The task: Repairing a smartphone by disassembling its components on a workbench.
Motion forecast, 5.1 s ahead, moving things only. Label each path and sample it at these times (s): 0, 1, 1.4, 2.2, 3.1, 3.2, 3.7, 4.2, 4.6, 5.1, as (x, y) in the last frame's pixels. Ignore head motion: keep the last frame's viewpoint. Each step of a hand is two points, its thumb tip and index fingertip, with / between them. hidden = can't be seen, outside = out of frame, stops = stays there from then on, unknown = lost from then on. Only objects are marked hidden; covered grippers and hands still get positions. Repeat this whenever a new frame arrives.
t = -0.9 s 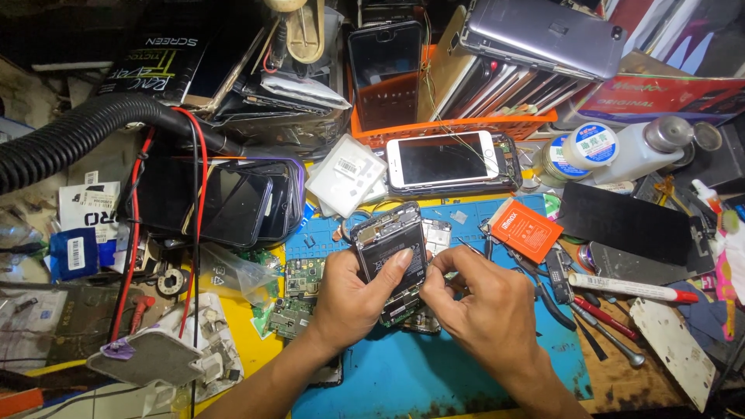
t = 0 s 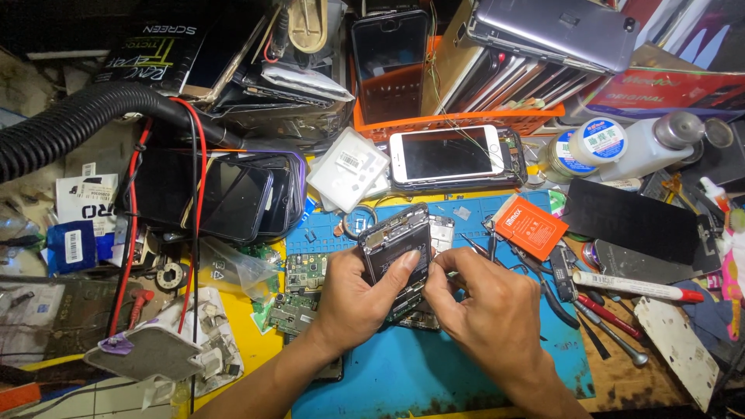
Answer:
left hand: (413, 257)/(419, 259) (412, 257)/(416, 259) (408, 256)/(418, 247) (413, 262)/(415, 254) (411, 257)/(416, 248) (410, 258)/(415, 251) (412, 260)/(415, 251) (413, 267)/(404, 282) (409, 264)/(411, 247) (399, 244)/(407, 230)
right hand: (440, 265)/(442, 272) (438, 271)/(443, 274) (442, 273)/(446, 277) (437, 272)/(440, 275) (437, 271)/(441, 277) (436, 270)/(441, 277) (436, 272)/(443, 282) (439, 279)/(446, 284) (453, 286)/(458, 288) (607, 270)/(599, 258)

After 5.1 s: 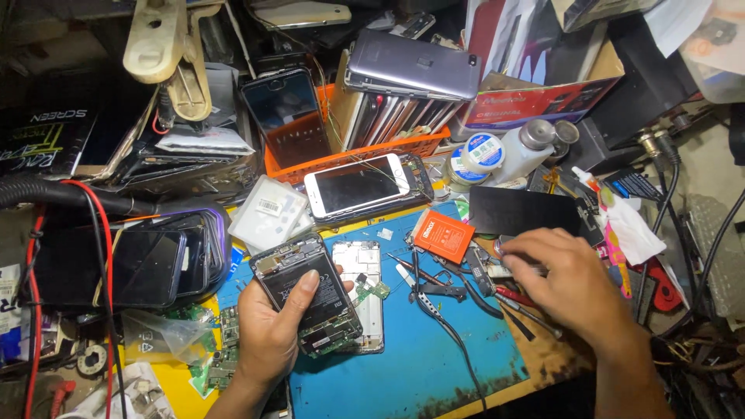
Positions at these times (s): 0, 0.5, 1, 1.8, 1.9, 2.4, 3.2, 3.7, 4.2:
opened smartphone with exposed black battery: (306, 293) (309, 299) (291, 292) (287, 291) (285, 291) (269, 285) (262, 285) (264, 287) (255, 284)
black screen protector sheet printed PLUS GLASS: (526, 213) (584, 200) (414, 188) (416, 237) (430, 218) (415, 249) (408, 270) (403, 297) (403, 276)
left hand: (316, 277)/(326, 262) (313, 274)/(329, 263) (277, 256)/(306, 251) (277, 264)/(308, 253) (276, 262)/(309, 249) (256, 261)/(287, 245) (252, 265)/(282, 243) (257, 266)/(285, 247) (247, 263)/(279, 246)
right hand: (510, 261)/(503, 252) (564, 206)/(549, 194) (394, 248)/(414, 179) (342, 283)/(343, 261) (359, 270)/(363, 265) (347, 288)/(352, 275) (340, 295)/(346, 280) (317, 296)/(327, 282) (344, 299)/(329, 288)

